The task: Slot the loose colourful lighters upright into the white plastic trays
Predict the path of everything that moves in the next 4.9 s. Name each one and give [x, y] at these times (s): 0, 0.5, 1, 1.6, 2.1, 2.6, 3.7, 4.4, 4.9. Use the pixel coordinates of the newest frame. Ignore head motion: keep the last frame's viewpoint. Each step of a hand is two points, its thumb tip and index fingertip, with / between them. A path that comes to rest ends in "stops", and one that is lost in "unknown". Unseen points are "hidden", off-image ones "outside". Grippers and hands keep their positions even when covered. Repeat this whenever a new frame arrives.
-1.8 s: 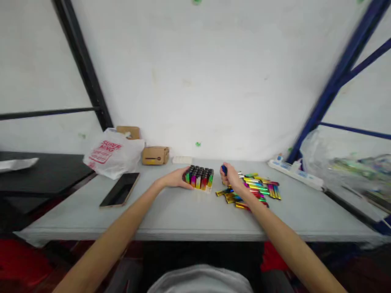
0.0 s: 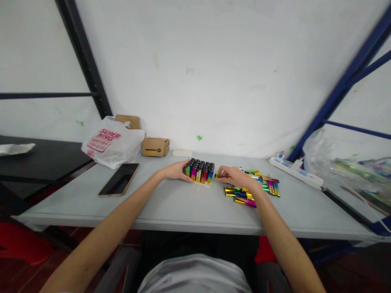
white tray filled with lighters: [200, 173] [200, 173] [200, 173] [200, 173] [200, 173] [200, 173] [206, 164] [211, 151] [211, 151]
blue and gold lighter: [219, 176] [223, 164] [229, 162] [227, 165] [215, 173] [210, 176] hidden hidden hidden
left hand: [193, 182]/[197, 166] [193, 182]/[197, 165] [193, 182]/[197, 165] [194, 182]/[198, 165] [193, 182]/[197, 165] [193, 182]/[197, 166] [204, 172]/[199, 162] [207, 156]/[199, 155] [179, 161]/[179, 155]
right hand: [218, 180]/[218, 178] [220, 161]/[221, 165] [223, 157]/[227, 167] [220, 161]/[220, 165] [211, 173]/[214, 173] [206, 178]/[208, 169] [245, 152]/[240, 159] [241, 153]/[238, 155] [244, 152]/[244, 154]

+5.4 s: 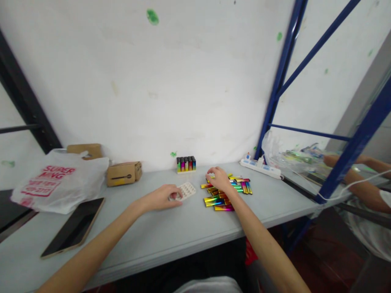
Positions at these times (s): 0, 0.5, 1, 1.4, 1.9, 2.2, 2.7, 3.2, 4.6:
gold lighter: hidden hidden [200, 173] [198, 173] [200, 178] [205, 182] [202, 181] [180, 181] [177, 185]
left hand: [182, 203]/[180, 198] [180, 200]/[178, 182] [179, 199]/[175, 186] [183, 198]/[178, 186] [186, 203]/[182, 190] stops

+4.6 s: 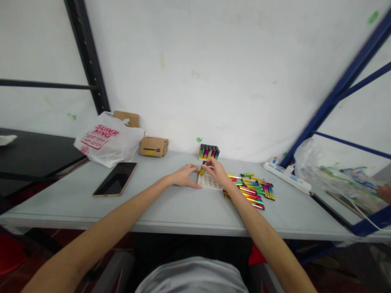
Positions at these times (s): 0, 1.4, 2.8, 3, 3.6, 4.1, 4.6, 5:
gold lighter: hidden [230, 162] [224, 165] [221, 164] [211, 170] [202, 171] stops
right hand: [202, 167]/[206, 166] [227, 163]/[225, 161] [220, 161]/[224, 170] [217, 162]/[221, 171] [207, 168]/[210, 174] [202, 172]/[202, 172] [204, 166]/[207, 170] [245, 172]/[241, 170]

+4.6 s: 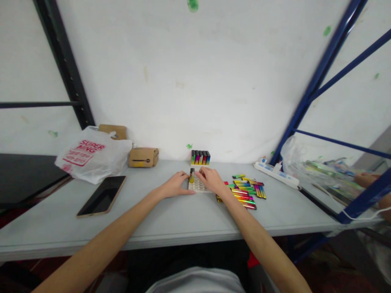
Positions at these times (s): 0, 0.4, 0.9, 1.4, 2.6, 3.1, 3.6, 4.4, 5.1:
green and gold lighter: [238, 177] [236, 175] [234, 174] [216, 164] [198, 177] [192, 180] stops
right hand: [196, 173]/[199, 175] [237, 174]/[233, 173] [234, 178]/[231, 175] [214, 163]/[211, 164] [197, 175]/[197, 179] [193, 180]/[194, 180] [192, 180]/[192, 180] [189, 182]/[197, 183] [220, 183]/[220, 183]

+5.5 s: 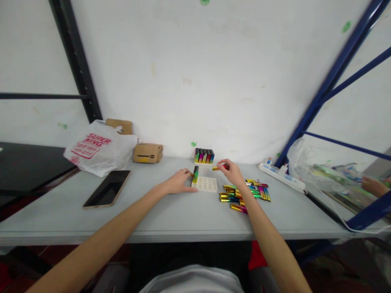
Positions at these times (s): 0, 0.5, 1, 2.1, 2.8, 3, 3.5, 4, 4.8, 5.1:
red and gold lighter: [219, 168] [219, 166] [217, 171] [197, 179] stops
red and gold lighter: hidden hidden hidden hidden hidden hidden [241, 183] [232, 166] [212, 173] [213, 174]
right hand: [218, 165]/[218, 166] [215, 162]/[215, 169] [212, 169]/[215, 177] [197, 180]/[200, 182] [236, 180]/[235, 182] [243, 195]/[241, 192] [240, 184]/[238, 185] [234, 164]/[232, 167] [211, 164]/[212, 177] [212, 167]/[214, 177]

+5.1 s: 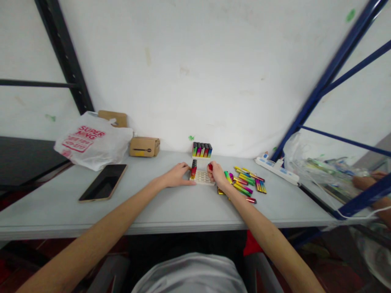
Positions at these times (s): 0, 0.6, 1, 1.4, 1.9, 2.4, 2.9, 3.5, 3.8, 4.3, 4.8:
red and gold lighter: [210, 168] [203, 167] [201, 171] [195, 174] [192, 175] stops
green and gold lighter: [228, 177] [228, 177] [228, 177] [228, 177] [228, 177] [228, 176] [221, 175] [215, 159] [217, 164] [215, 165] [207, 169]
right hand: [210, 160]/[212, 170] [204, 161]/[201, 167] [201, 167]/[199, 167] [195, 175]/[193, 171] [200, 171]/[203, 175] [225, 172]/[224, 170] [218, 169]/[223, 168] [211, 154]/[210, 158] [219, 153]/[215, 166] [215, 157]/[214, 168] [204, 163]/[204, 162]

